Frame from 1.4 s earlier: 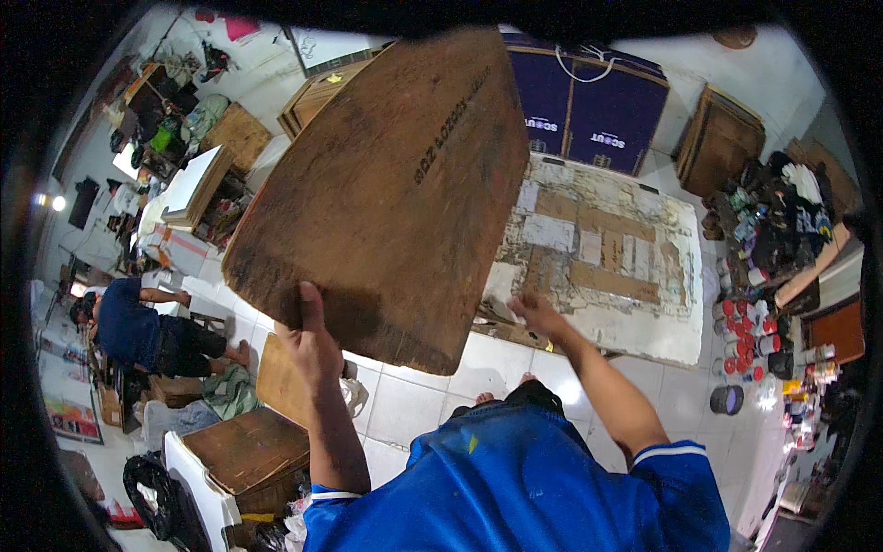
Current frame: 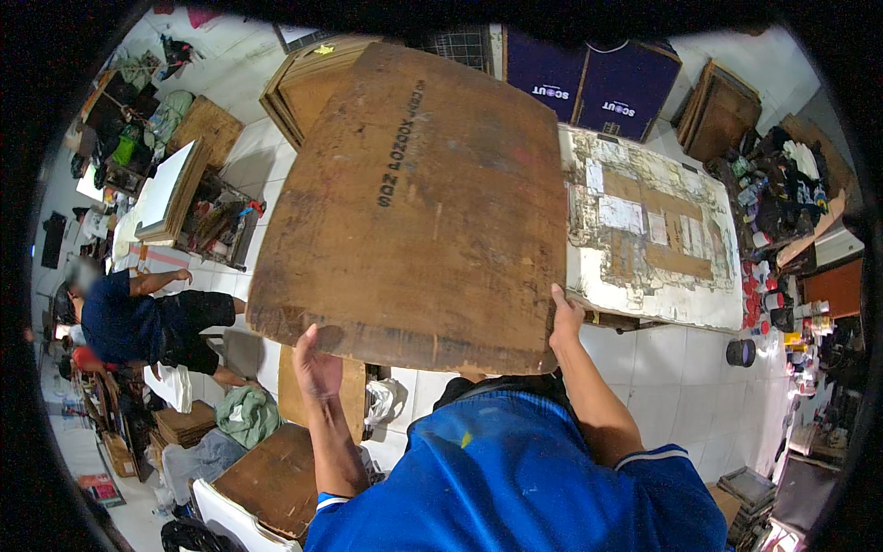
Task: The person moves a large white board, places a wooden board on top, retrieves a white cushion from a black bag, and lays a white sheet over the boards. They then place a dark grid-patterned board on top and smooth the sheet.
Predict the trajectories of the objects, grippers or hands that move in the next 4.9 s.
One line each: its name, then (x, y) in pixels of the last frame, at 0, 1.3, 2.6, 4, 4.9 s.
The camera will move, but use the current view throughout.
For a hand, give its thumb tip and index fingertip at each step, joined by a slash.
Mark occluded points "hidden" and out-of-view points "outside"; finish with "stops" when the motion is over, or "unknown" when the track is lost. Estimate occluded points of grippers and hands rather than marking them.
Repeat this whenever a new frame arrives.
large brown wooden board with stenciled text: (421, 214) (419, 208) (391, 211) stops
left hand: (311, 332)/(316, 315) (324, 297)/(337, 292) (487, 448)/(491, 449) (444, 519)/(445, 517) outside
right hand: (557, 286)/(559, 302) (527, 314)/(530, 327) (574, 353)/(580, 350) (483, 397)/(490, 390) outside/(325, 548)

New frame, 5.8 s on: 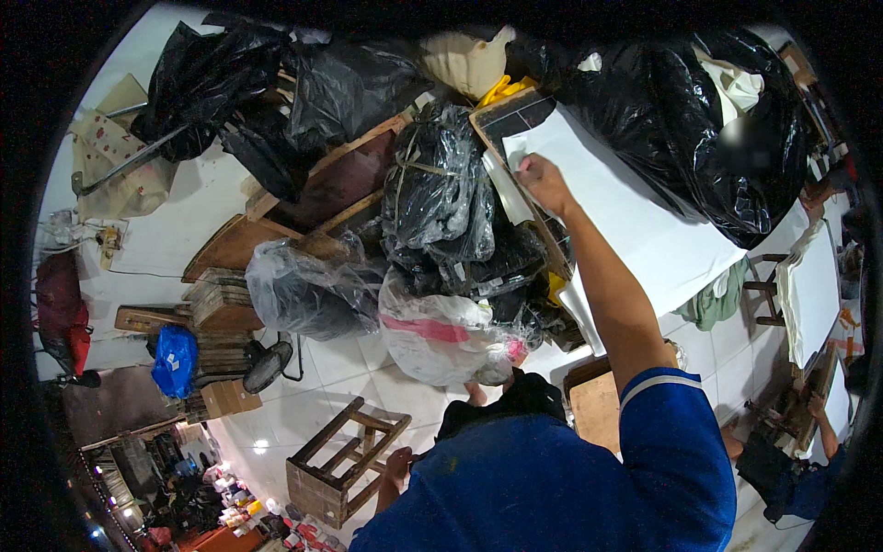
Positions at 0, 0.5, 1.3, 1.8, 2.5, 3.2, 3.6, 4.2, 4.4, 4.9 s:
flat white fabric sheet: (628, 228) (623, 232) (619, 409) stops
left hand: (407, 450)/(408, 445) (395, 419)/(393, 409) (387, 362)/(390, 358) (415, 359)/(415, 356) (436, 518)/(440, 504) outside outside outside outside outside
right hand: (517, 177)/(520, 174) (517, 162)/(528, 139) (568, 451)/(574, 447) (438, 491)/(437, 489) (375, 535)/(373, 530) (344, 520)/(345, 513) (299, 543)/(299, 538) (290, 538)/(290, 533) (292, 545)/(292, 542) outside

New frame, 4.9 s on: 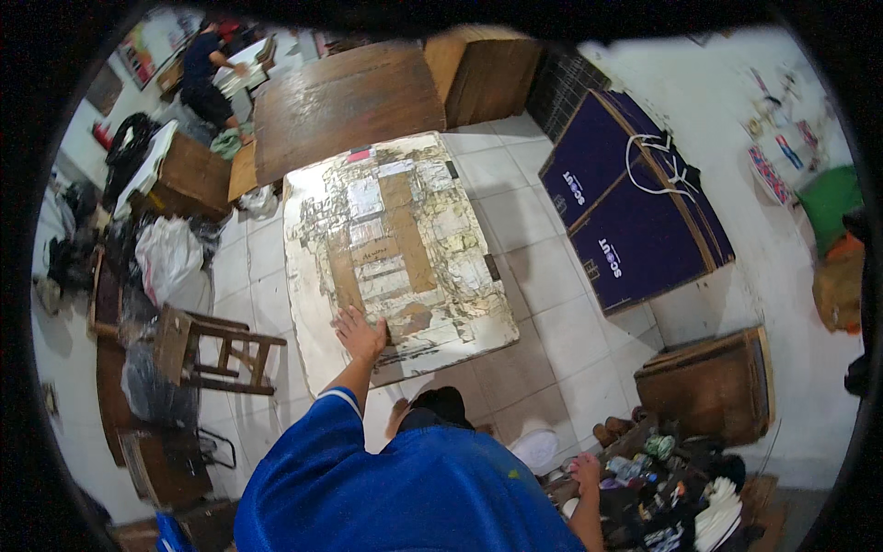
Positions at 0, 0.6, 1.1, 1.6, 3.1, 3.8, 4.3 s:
left hand: (380, 320)/(349, 308) (396, 325)/(365, 330) (455, 324)/(428, 338) (453, 322)/(437, 345) (432, 276)/(434, 312) (431, 262)/(425, 297) (456, 266)/(435, 283)
right hand: (578, 457)/(577, 456) (600, 369)/(599, 371) (607, 232)/(607, 236) (553, 210)/(554, 213) (410, 128)/(411, 129) (512, 164)/(518, 164) (520, 167)/(521, 167)

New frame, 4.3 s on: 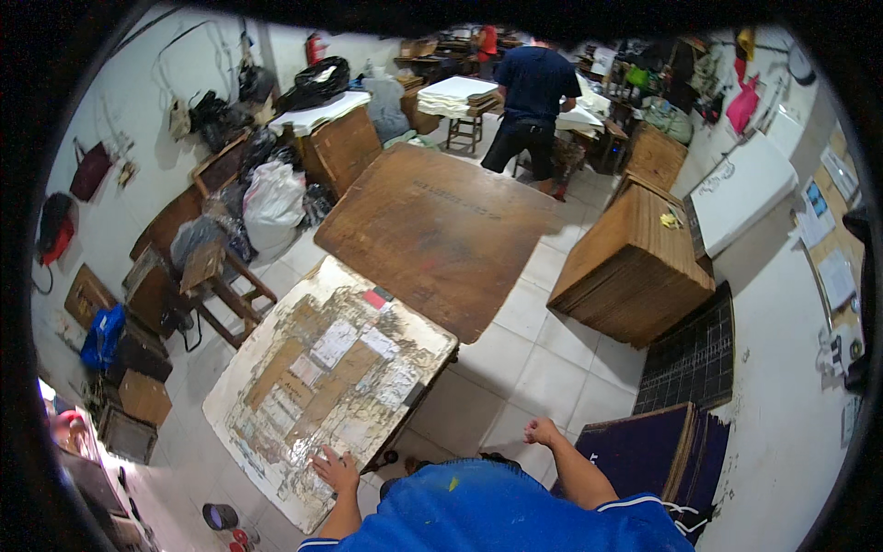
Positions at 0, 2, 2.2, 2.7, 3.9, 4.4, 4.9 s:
left hand: (347, 455)/(322, 447) (351, 530)/(332, 509) (348, 543)/(326, 521) outside/(268, 550) (188, 435)/(190, 432) (187, 296)/(189, 293) (216, 272)/(207, 271)
right hand: (523, 431)/(525, 432) (501, 533)/(507, 542) (497, 541)/(503, 548) (425, 509)/(428, 510) (254, 369)/(268, 358) (259, 347)/(271, 334) (274, 229)/(284, 228)

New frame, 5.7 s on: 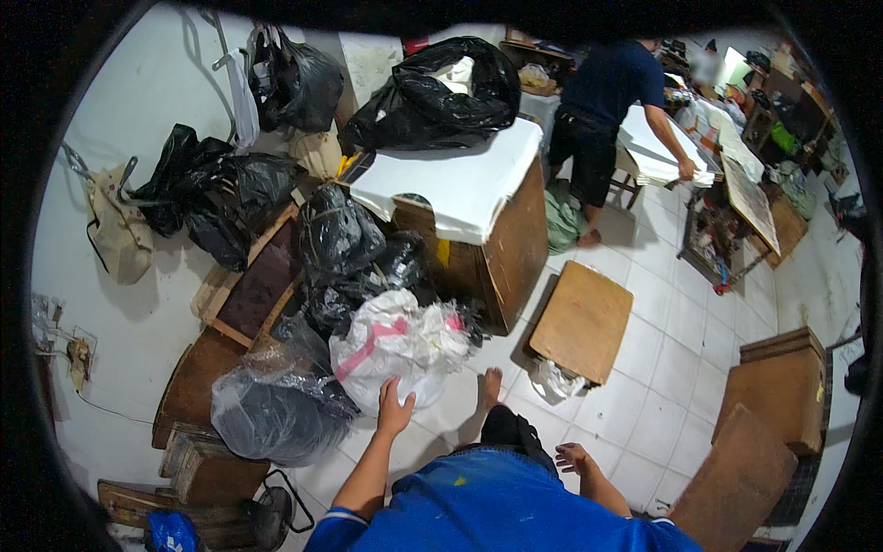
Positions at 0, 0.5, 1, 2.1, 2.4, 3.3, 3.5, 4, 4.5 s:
left hand: (413, 396)/(397, 377) (392, 354)/(376, 352) (395, 218)/(388, 217) (430, 99)/(435, 87) (426, 83)/(430, 70) (421, 112)/(420, 97) (428, 123)/(423, 105) (380, 228)/(383, 236) (310, 257)/(327, 263)
right hand: (555, 446)/(557, 448) (471, 113)/(478, 99) (417, 129)/(414, 117) (470, 108)/(471, 108) (477, 105)/(483, 103) (500, 94)/(491, 97) (482, 122)/(480, 127) (510, 85)/(509, 94) (510, 79)/(496, 78)

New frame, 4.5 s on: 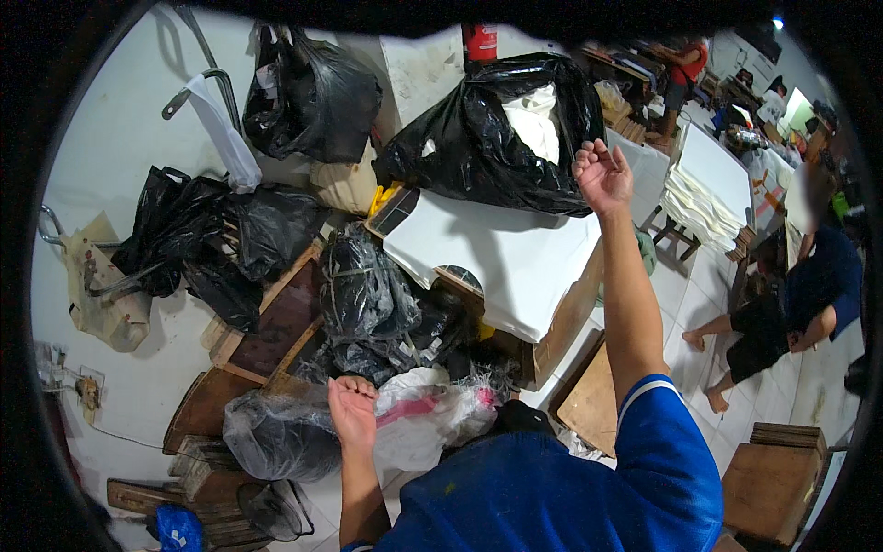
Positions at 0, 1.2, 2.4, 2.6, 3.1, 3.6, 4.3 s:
folded white fabric bundle: (534, 121) (532, 129) (531, 141) (530, 131) (535, 132) (525, 122) (514, 159)
left hand: (329, 381)/(350, 389) (467, 278)/(468, 285) (536, 208)/(522, 207) (543, 182)/(523, 185) (516, 137)/(526, 144) (504, 131)/(507, 134) (466, 187)/(472, 191)
right hand: (615, 146)/(599, 142) (550, 158)/(548, 170) (548, 143)/(530, 146) (548, 117)/(531, 121) (559, 135)/(536, 144) (577, 119)/(549, 110) (557, 125)/(545, 129)

